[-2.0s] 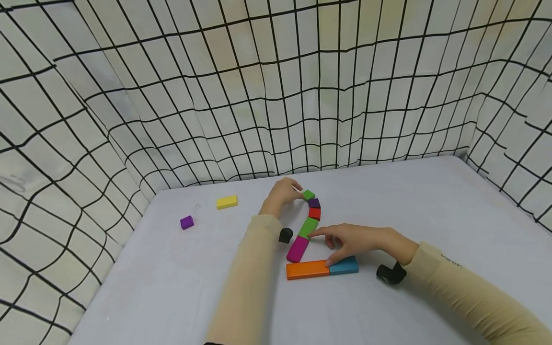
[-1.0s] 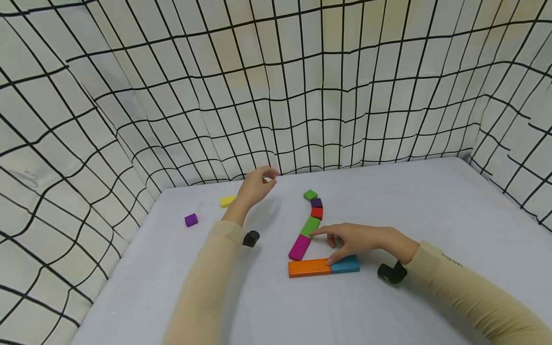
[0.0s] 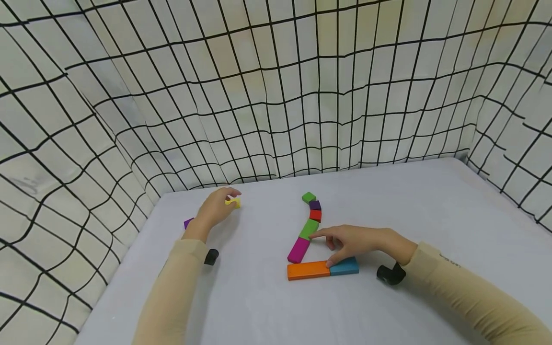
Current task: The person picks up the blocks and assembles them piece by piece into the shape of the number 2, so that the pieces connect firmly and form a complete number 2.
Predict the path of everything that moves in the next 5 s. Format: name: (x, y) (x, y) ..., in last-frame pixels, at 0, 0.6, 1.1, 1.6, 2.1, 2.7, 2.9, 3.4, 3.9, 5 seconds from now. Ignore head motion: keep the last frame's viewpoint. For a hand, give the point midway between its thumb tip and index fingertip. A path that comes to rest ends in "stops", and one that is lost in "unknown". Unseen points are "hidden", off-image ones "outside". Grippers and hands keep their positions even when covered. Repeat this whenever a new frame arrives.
yellow rectangular block: (231, 203) (231, 203) (230, 205) (230, 205) (234, 204) (243, 201) (246, 199) (255, 198) (264, 197) (277, 195)
left hand: (229, 198) (220, 200) (219, 203) (219, 204) (222, 201) (232, 199) (235, 198) (243, 197) (253, 196) (266, 195)

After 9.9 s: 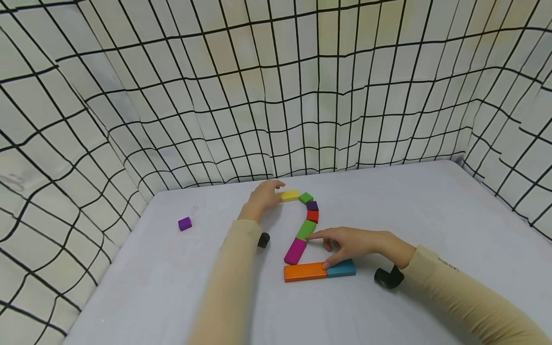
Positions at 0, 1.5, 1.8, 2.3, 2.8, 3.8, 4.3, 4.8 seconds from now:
small bright purple block: (185, 223) (185, 223) (185, 223) (185, 223) (185, 223) (185, 223) (188, 220) (194, 213)
left hand: (272, 191) (224, 192) (209, 198) (189, 210) (180, 220) (175, 224) (179, 220) (186, 214)

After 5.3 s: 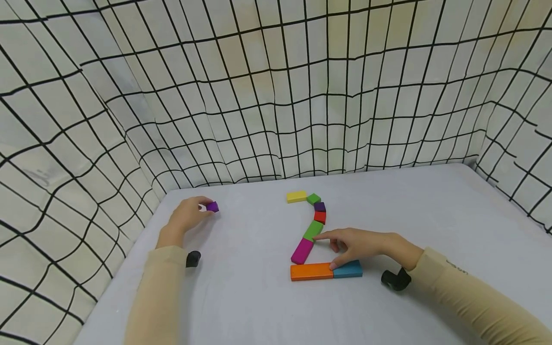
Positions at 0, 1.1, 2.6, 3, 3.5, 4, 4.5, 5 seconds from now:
small bright purple block: (212, 207) (232, 196) (269, 195) (274, 196) (279, 198) stops
left hand: (204, 207) (222, 196) (260, 197) (264, 196) (269, 199) stops

